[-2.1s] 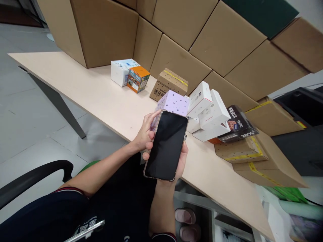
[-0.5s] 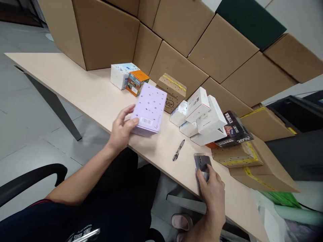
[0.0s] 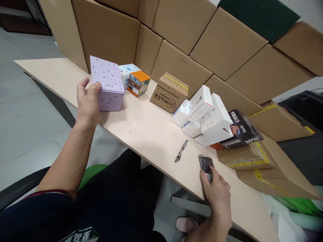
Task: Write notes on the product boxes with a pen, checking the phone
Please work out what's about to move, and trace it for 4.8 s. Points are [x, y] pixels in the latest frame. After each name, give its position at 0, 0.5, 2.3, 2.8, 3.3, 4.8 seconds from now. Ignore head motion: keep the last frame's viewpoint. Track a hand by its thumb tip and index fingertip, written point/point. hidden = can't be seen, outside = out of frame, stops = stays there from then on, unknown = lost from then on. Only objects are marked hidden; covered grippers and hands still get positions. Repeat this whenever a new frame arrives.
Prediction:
smartphone in clear case: [207, 169] [207, 168] [214, 178] stops
purple patterned box: [107, 83] [116, 79] [113, 80] stops
small brown carton with yellow tape: [170, 93] [170, 93] [171, 124] [170, 129] [169, 118] [177, 119]
left hand: [99, 82]/[89, 79] [133, 82]/[124, 70] [146, 136]/[137, 113] [139, 122]/[141, 109] [135, 122]/[136, 113] [148, 136]/[153, 119]

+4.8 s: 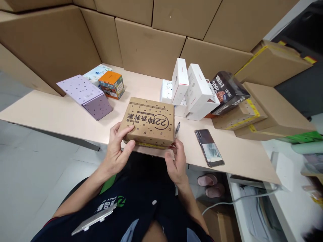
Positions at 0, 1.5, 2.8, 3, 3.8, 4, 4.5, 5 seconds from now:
small brown carton with yellow tape: [149, 123] [146, 122] [143, 121] [144, 120] [146, 121] [146, 120] [146, 119] [143, 115]
black pen: [177, 130] [206, 115] [182, 102] [180, 102] [197, 108] [202, 120] [177, 131] [175, 131]
left hand: [134, 143]/[132, 128] [168, 144]/[169, 126] [167, 140]/[165, 125] [166, 140]/[165, 125] [166, 141]/[165, 126] [167, 140]/[165, 125] [167, 139]/[164, 125] [164, 132]/[161, 120]
right hand: [165, 152]/[171, 138] [192, 110]/[192, 107] [165, 101]/[163, 108] [164, 101]/[163, 109] [183, 103]/[179, 108] [189, 121]/[187, 125] [178, 132]/[180, 133] [201, 148]/[211, 141]

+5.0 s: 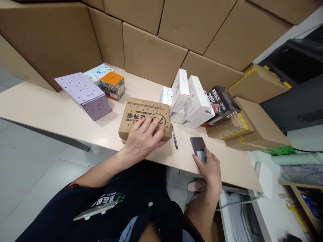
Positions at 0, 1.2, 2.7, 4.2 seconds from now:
smartphone in clear case: [200, 150] [154, 147] [206, 161] [201, 153]
small brown carton with yellow tape: [145, 120] hidden [139, 122] [145, 84]
right hand: [195, 155]/[205, 149] [182, 128]/[155, 126] [209, 156]/[210, 147] [188, 149]/[188, 146]

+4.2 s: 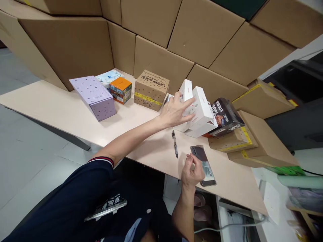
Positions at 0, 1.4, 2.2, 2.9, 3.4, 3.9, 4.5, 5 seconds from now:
black pen: [175, 144] [175, 144] [175, 144] [175, 144] [175, 139] [198, 146] [177, 147] [173, 145]
slim white box with red lettering: [185, 94] [151, 134] [152, 139] [151, 139] [153, 142] [155, 145] [147, 142] [147, 140]
left hand: [189, 114]/[192, 100] [135, 123]/[135, 113] [130, 131]/[131, 122] [129, 137]/[130, 134] [130, 141]/[134, 137] [134, 145]/[139, 143] [160, 157]/[161, 152] [160, 157]/[160, 150]
right hand: [189, 158]/[188, 155] [165, 149]/[175, 138] [168, 155]/[173, 144] [173, 157]/[166, 149] [174, 145]/[177, 144] [193, 148]/[192, 149] [168, 140]/[167, 141] [164, 141]/[162, 144]

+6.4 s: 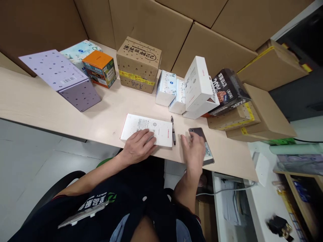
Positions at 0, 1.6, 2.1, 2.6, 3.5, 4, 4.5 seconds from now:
smartphone in clear case: [204, 145] [156, 149] [156, 149] [156, 149] [203, 146] stops
slim white box with red lettering: [147, 130] hidden hidden hidden [149, 131] [130, 94] [135, 83]
right hand: [183, 135]/[189, 133] [167, 136]/[147, 138] [166, 136]/[147, 135] [167, 136]/[148, 136] [198, 149]/[208, 142] [196, 147]/[205, 142] [196, 148]/[204, 143]

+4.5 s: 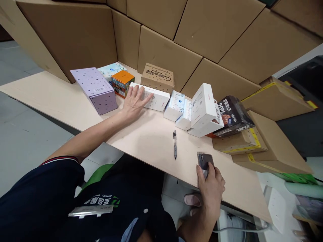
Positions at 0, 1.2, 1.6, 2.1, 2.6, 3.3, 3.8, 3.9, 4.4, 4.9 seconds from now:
smartphone in clear case: [205, 164] [208, 175] stops
black pen: [175, 145] [175, 145] [175, 145] hidden hidden hidden [172, 137] [173, 143] [208, 166] [179, 141]
blue and white tissue pack: [174, 106] [154, 133] [154, 133] [155, 136] [155, 134] [155, 136] [154, 139] [155, 140] [162, 139] [159, 138]
left hand: [146, 107]/[153, 95] [136, 141]/[147, 121] [139, 134]/[141, 121] [139, 128]/[139, 125] [137, 136]/[136, 125] [139, 137]/[136, 126] [140, 142]/[141, 134] [144, 148]/[145, 139] [157, 151]/[161, 147] [159, 152]/[163, 148]
right hand: [199, 166]/[208, 163] [178, 158]/[181, 150] [163, 151]/[167, 140] [171, 153]/[169, 144] [170, 155]/[170, 146] [170, 157]/[171, 148] [175, 147]/[177, 145] [173, 146]/[175, 147] [198, 150]/[201, 154] [171, 132]/[168, 131]

